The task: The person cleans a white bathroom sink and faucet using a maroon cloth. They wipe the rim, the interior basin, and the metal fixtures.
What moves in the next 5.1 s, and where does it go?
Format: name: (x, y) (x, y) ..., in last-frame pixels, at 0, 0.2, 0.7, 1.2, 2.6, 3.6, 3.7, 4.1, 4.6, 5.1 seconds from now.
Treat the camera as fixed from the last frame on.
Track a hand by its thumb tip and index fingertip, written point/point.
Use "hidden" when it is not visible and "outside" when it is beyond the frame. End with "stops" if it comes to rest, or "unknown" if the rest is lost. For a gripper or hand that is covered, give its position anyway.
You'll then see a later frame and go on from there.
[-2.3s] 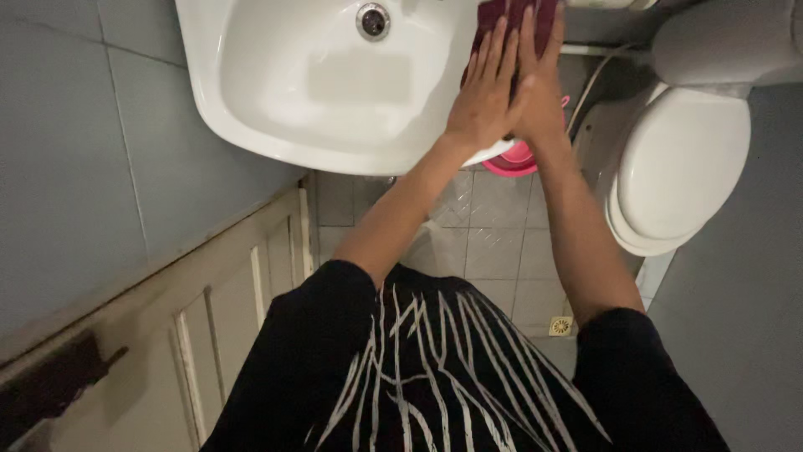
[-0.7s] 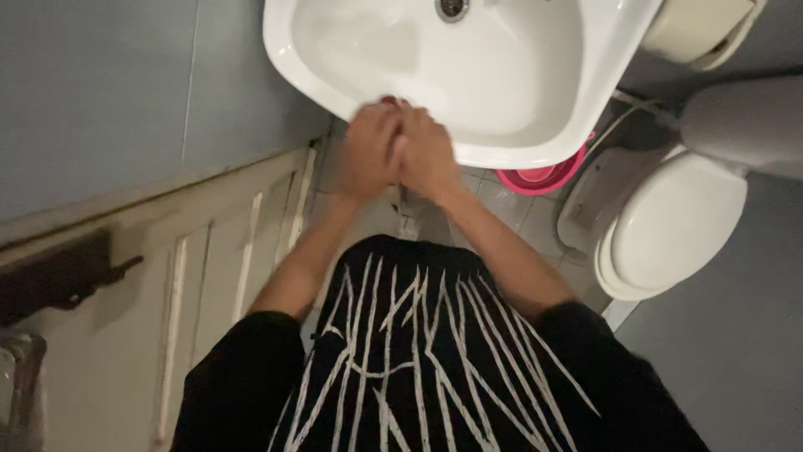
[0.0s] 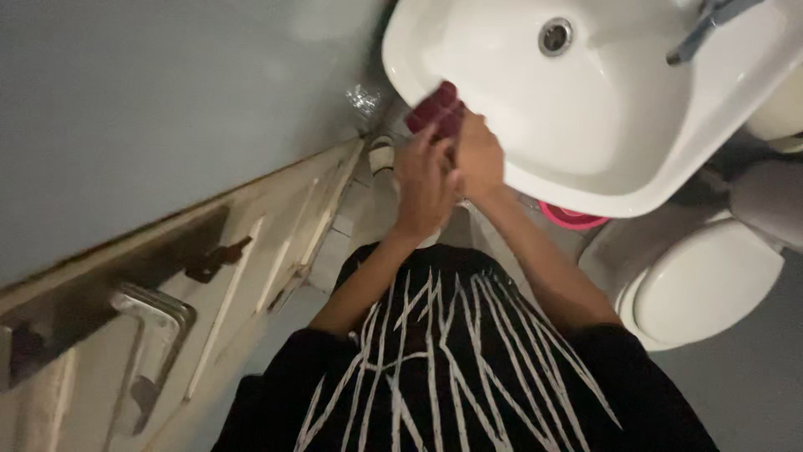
maroon checked cloth: (437, 113) (400, 48) (525, 155) (478, 145) (680, 202) (762, 116) (792, 87) (794, 97) (700, 220) (752, 159)
left hand: (456, 170)/(444, 141) (407, 159)/(391, 127) (552, 210)/(545, 162) (489, 159)/(482, 164) (662, 225)/(678, 184) (752, 169)/(756, 103) (785, 139)/(790, 74) (776, 145)/(795, 82) (677, 209)/(707, 168) (710, 179)/(727, 147)
right hand: (448, 142)/(460, 118) (374, 85)/(425, 45) (522, 204)/(538, 178) (447, 191)/(474, 170) (647, 230)/(685, 204) (750, 138)/(794, 123) (779, 106)/outside (775, 120)/outside (697, 235)/(713, 217) (681, 192)/(734, 153)

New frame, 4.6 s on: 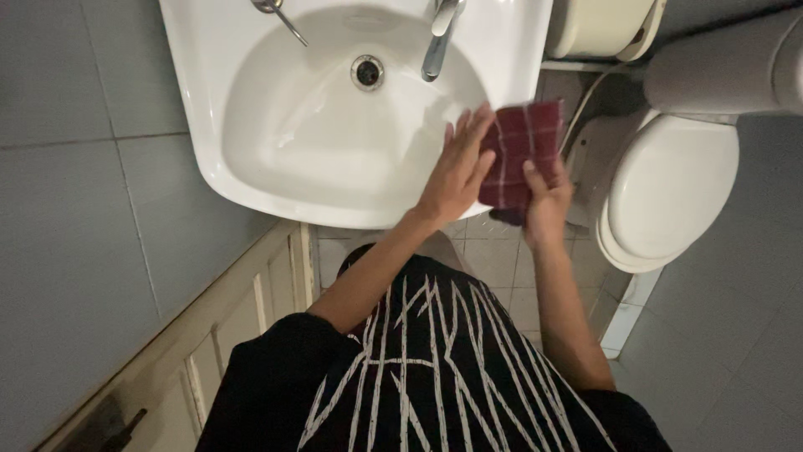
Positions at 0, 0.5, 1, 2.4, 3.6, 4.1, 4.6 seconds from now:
maroon checked cloth: (521, 153) (511, 88) (511, 119) (516, 90) (531, 91) (500, 68) outside
left hand: (493, 155)/(492, 111) (487, 122)/(484, 90) (504, 133)/(498, 107) (503, 147)/(491, 104) (504, 104)/(506, 79) (506, 115)/(513, 70) (526, 38)/outside
right hand: (529, 166)/(540, 143) (486, 140)/(496, 91) (509, 167)/(532, 130) (531, 151)/(537, 114) (560, 93)/(596, 74) (523, 95)/(547, 58) (545, 4)/outside

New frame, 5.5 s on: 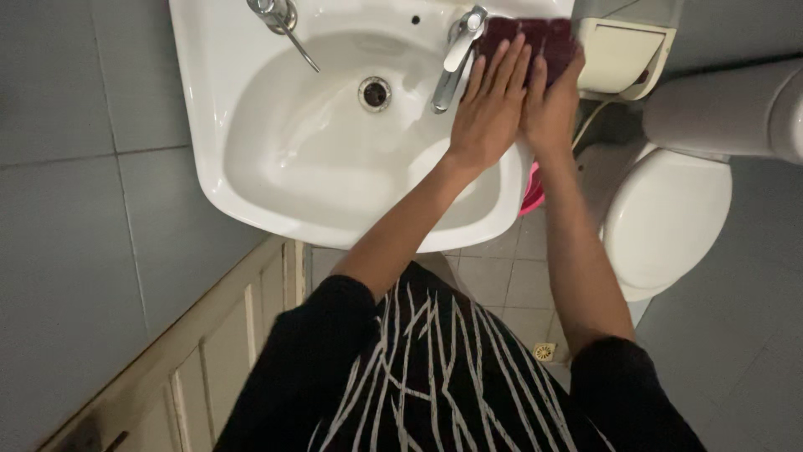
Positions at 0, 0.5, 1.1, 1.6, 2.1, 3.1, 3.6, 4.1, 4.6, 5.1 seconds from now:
maroon checked cloth: (529, 48) (532, 30) (538, 24) (507, 129) (525, 58) (510, 164) (441, 223) (333, 236) (412, 217) (276, 225)
left hand: (514, 96)/(523, 45) (511, 142)/(532, 77) (532, 99)/(534, 33) (503, 179)/(507, 138) (520, 104)/(523, 65) (508, 201)/(486, 173) (415, 245)/(410, 246) (318, 240)/(313, 232) (406, 240)/(400, 246) (268, 245)/(263, 232)
right hand: (541, 60)/(577, 36) (554, 33)/outside (545, 30)/outside (506, 152)/(531, 130) (522, 79)/(551, 62) (492, 183)/(547, 148) (417, 244)/(430, 207) (330, 253)/(322, 228) (416, 232)/(433, 241) (296, 244)/(278, 213)

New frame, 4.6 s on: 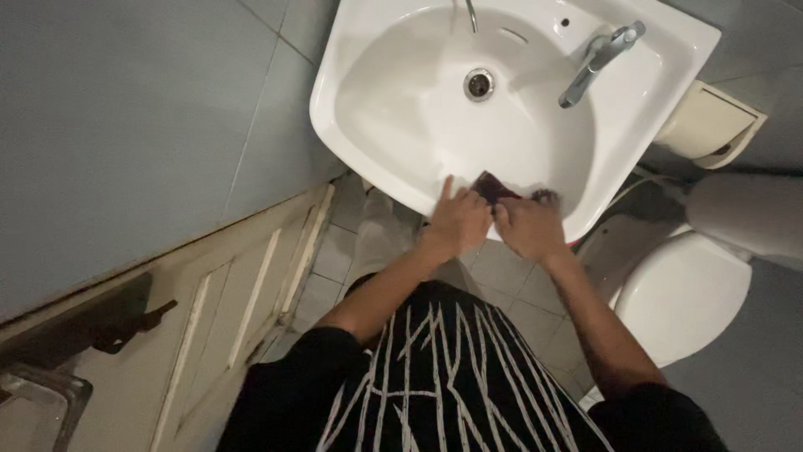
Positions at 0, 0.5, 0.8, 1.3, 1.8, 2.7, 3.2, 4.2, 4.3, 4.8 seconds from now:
maroon checked cloth: (499, 193) (386, 146) (367, 141) (374, 10) outside outside outside outside outside (480, 107)
left hand: (486, 213)/(472, 218) (373, 161)/(371, 149) (351, 173)/(336, 156) (331, 126)/(317, 102) (357, 66)/(342, 35) outside (390, 4)/outside (420, 20)/outside (423, 21)/outside (462, 11)/outside
right hand: (502, 207)/(509, 224) (396, 172)/(392, 136) (371, 179)/(355, 145) (368, 42)/(368, 1) (365, 8)/outside outside (412, 7)/outside outside outside (484, 95)/(510, 45)

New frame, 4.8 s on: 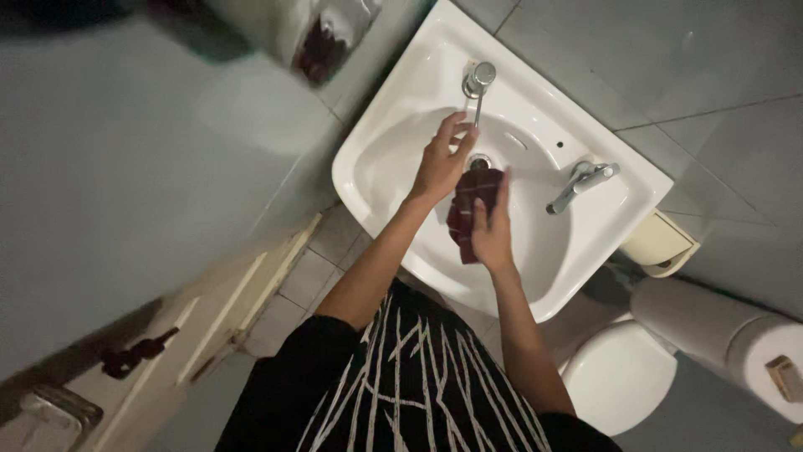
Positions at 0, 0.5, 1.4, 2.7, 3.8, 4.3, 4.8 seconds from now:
maroon checked cloth: (476, 211) (494, 101) (471, 71) (448, 160) (462, 118) stops
chrome soap dispenser pump with thin spout: (481, 92) (464, 91) (454, 89) (460, 76) (463, 80) stops
left hand: (474, 134)/(466, 115) (451, 107)/(455, 112) (447, 102)/(453, 105) (431, 111)/(431, 100) (443, 112)/(442, 114) (446, 117)/(446, 118) (448, 119)/(448, 118)
right hand: (480, 202)/(508, 168) (502, 99)/(528, 64) (486, 55)/(494, 28) (461, 143)/(479, 124) (475, 100)/(488, 67) (478, 96)/(481, 69) (482, 96)/(487, 59)

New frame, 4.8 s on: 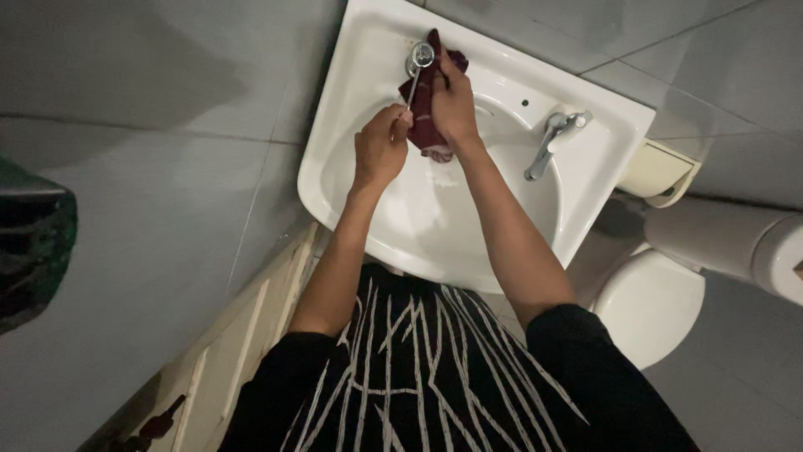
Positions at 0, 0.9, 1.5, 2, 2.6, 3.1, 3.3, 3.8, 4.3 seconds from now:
maroon checked cloth: (429, 107) (428, 110) (423, 121) (433, 101) (482, 115) (466, 105) (475, 119) (429, 113) (423, 111)
right hand: (438, 81)/(432, 40) (436, 82)/(433, 45) (430, 93)/(421, 76) (440, 70)/(447, 56) (482, 111)/(490, 75) (470, 98)/(476, 61) (483, 100)/(497, 63) (417, 108)/(424, 76) (413, 115)/(406, 75)

